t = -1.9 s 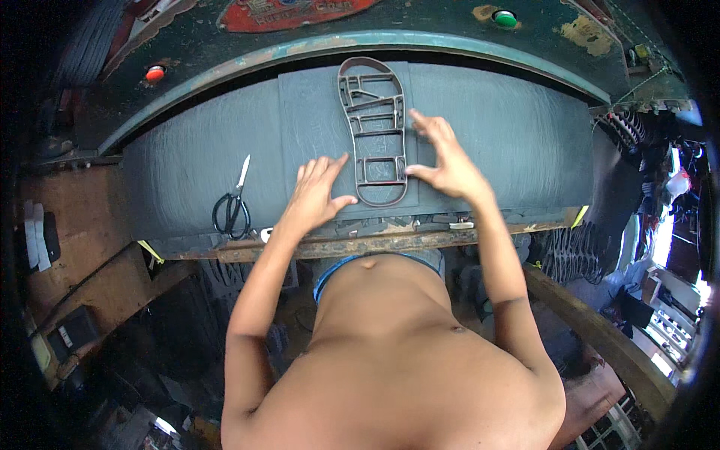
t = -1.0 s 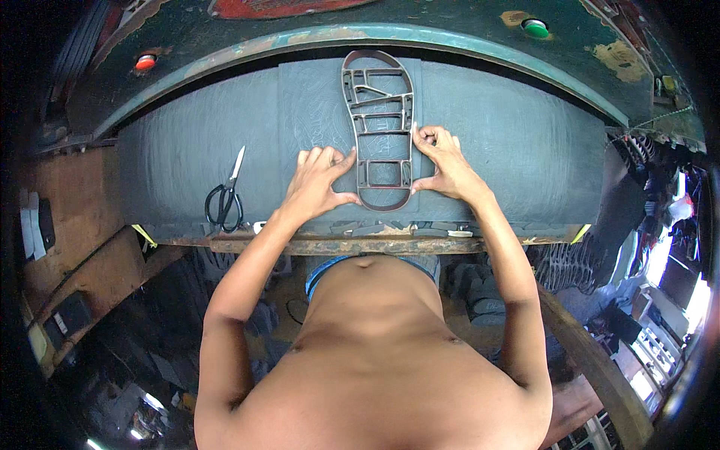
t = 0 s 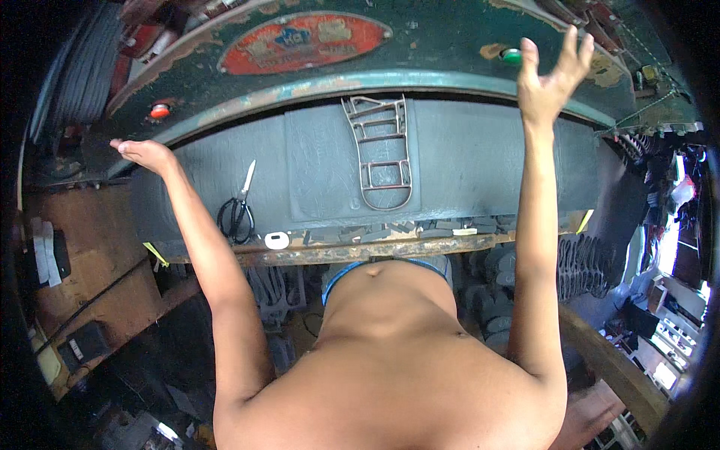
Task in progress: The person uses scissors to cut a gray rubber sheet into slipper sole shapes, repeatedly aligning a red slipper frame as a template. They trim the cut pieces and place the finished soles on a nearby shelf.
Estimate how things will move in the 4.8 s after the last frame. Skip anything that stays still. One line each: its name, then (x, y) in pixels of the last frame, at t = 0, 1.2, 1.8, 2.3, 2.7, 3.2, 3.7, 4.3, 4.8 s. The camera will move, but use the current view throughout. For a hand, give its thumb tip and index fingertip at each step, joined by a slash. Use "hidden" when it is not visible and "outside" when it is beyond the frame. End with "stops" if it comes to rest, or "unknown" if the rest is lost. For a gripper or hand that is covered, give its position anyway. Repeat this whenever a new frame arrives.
left hand: (120, 146)/(117, 139) (147, 125)/(129, 112) (153, 123)/(134, 111) (171, 108)/(147, 97) (163, 105)/(140, 92) (121, 144)/(114, 125) (139, 150)/(124, 133) (154, 169)/(138, 153) (155, 171)/(139, 156)
right hand: (521, 42)/(564, 28) (510, 69)/(561, 57) (543, 69)/(556, 54) (541, 61)/(562, 48) (552, 70)/(585, 62) (567, 81)/(594, 69) (551, 97)/(574, 76) (543, 123)/(564, 102) (542, 126)/(563, 105)

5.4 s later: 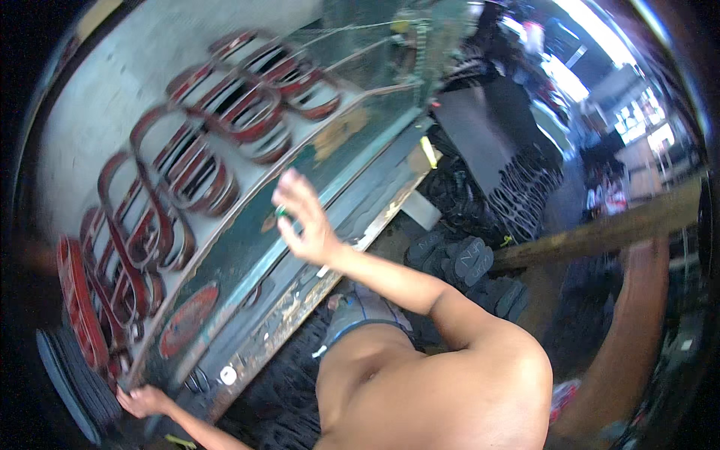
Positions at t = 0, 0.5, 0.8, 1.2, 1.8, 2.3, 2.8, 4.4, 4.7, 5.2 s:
left hand: (128, 391)/(116, 386) (116, 378)/(108, 374) (115, 370)/(105, 365) (110, 363)/(97, 353) (98, 346)/(85, 343) (96, 344)/(83, 338) (98, 346)/(86, 340) (95, 342)/(91, 341) (98, 351)/(93, 346) (101, 361)/(92, 352)
right hand: (284, 224)/(276, 199) (304, 302)/(299, 281) (302, 294)/(297, 270) (300, 287)/(293, 264) (269, 246)/(267, 223) (223, 150)/(231, 109) (228, 152)/(238, 111) (239, 135)/(240, 114) (245, 144)/(244, 118) (249, 144)/(251, 113)

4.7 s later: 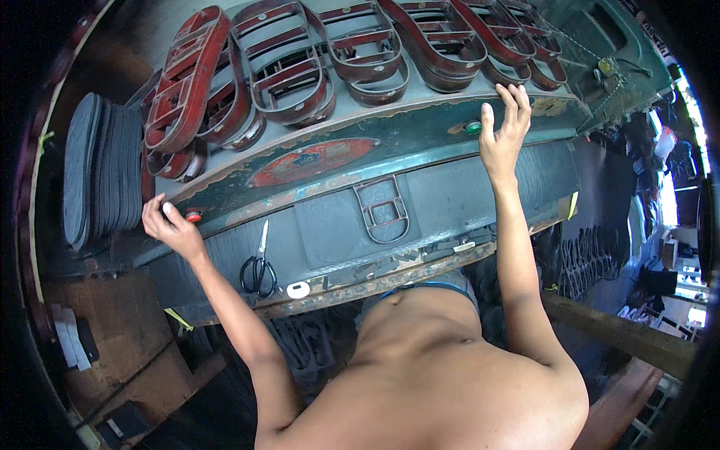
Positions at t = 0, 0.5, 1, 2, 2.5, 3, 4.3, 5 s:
red metal sole-shaped cutting die: (381, 207) (381, 207) (381, 207) (381, 207) (381, 207) (381, 207) (377, 218) (372, 230)
gray rubber sheet: (354, 222) (354, 222) (354, 222) (354, 222) (354, 222) (354, 222) (354, 222) (339, 239)
left hand: (166, 202)/(162, 194) (165, 215)/(156, 200) (165, 226)/(153, 211) (181, 262)/(162, 253) (299, 295)/(297, 288) (299, 284)/(297, 277) (341, 303)/(341, 298) (368, 295)/(375, 294)
right hand: (485, 106)/(498, 87) (489, 110)/(508, 88) (487, 118)/(503, 91) (506, 175)/(508, 176) (413, 273)/(415, 261) (400, 276)/(406, 252) (392, 276)/(386, 233) (381, 300)/(380, 249)

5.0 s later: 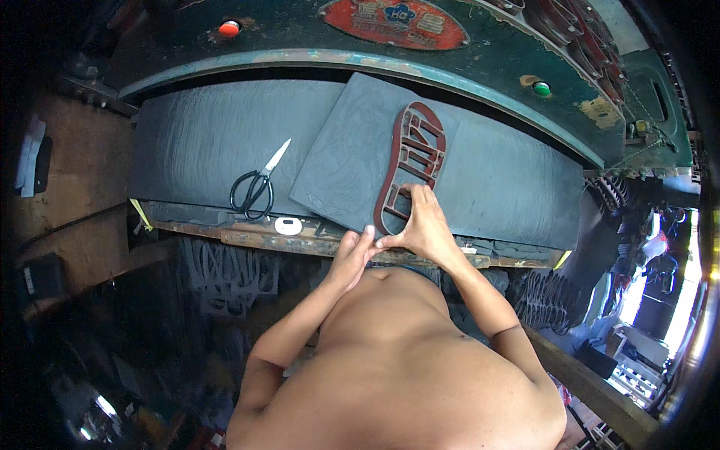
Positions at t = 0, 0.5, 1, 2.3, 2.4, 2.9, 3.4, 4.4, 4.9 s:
red metal sole-shaped cutting die: (413, 163) (413, 169) (419, 172) (448, 148) (450, 150) (472, 172) stops
gray rubber sheet: (371, 157) (370, 162) (360, 160) (413, 154) (415, 154) (436, 171) stops
left hand: (370, 232)/(377, 234) (371, 224)/(381, 224) (369, 225)/(376, 217) (323, 186)/(329, 178) (335, 179)/(340, 171) (187, 59)/(196, 50) (148, 63)/(121, 58) (119, 95)/(108, 90) (276, 214)/(273, 214)
right hand: (384, 242)/(407, 188) (391, 238)/(412, 186) (403, 245)/(427, 188) (432, 213)/(444, 163) (432, 214)/(456, 163) (543, 142)/(568, 135) (556, 106)/(597, 115) (561, 127)/(595, 122) (470, 254)/(477, 237)

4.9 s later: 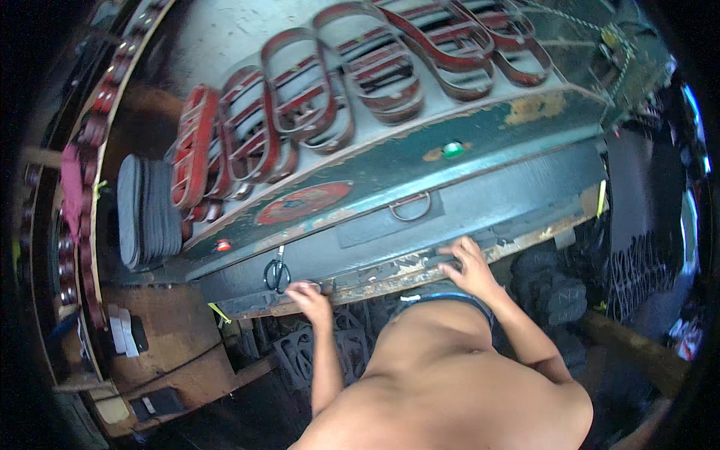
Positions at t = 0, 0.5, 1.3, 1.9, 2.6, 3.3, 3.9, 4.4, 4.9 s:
red metal sole-shaped cutting die: (409, 207) (409, 207) (409, 207) (394, 190) (392, 186) (387, 215) (385, 230) (385, 234) (408, 235)
gray rubber sheet: (389, 220) (389, 220) (389, 220) (389, 220) (371, 200) (361, 217) (365, 221) (360, 219) (353, 228)
left hand: (302, 284)/(301, 285) (343, 285)/(344, 282) (346, 270)/(343, 265) (359, 285)/(357, 285) (377, 250)/(378, 241) (358, 250)/(360, 243) (375, 283)/(376, 278) (387, 271)/(379, 251) (352, 264)/(347, 258)
right hand: (442, 267)/(444, 250) (432, 279)/(433, 258) (429, 264)/(433, 243) (413, 236)/(401, 193) (415, 236)/(409, 196) (392, 269)/(405, 227) (390, 270)/(401, 246) (395, 260)/(399, 243) (432, 250)/(441, 214)

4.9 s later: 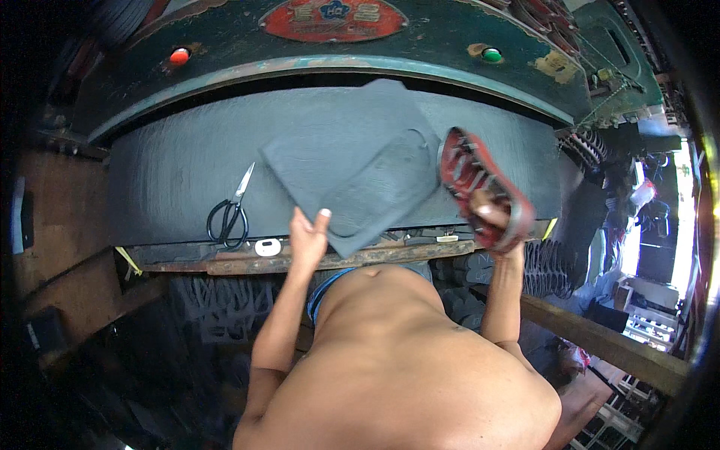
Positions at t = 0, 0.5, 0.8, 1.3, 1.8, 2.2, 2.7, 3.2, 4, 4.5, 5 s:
gray rubber sheet: (354, 166) (352, 171) (352, 171) (364, 170) (365, 170) (366, 170) (368, 172) (369, 175) stops
black-handled scissors: (233, 208) (234, 205) (235, 203) (315, 270) (324, 280) (332, 270) (332, 271) (341, 264) (340, 268) (339, 266) (348, 260)
left hand: (329, 213)/(320, 204) (248, 221)/(242, 216) (231, 223)/(225, 214) (315, 280)/(305, 251) (306, 295)/(313, 277) (314, 284)/(323, 268) (312, 282)/(318, 270) (321, 275)/(329, 265) (332, 274)/(330, 264) (323, 276)/(324, 266) (340, 273)/(336, 268)
right hand: (478, 213)/(480, 179) (463, 200)/(475, 179) (370, 201)/(363, 171) (364, 224)/(360, 198) (343, 216)/(341, 200) (342, 216)/(339, 200) (340, 213)/(338, 198) stops

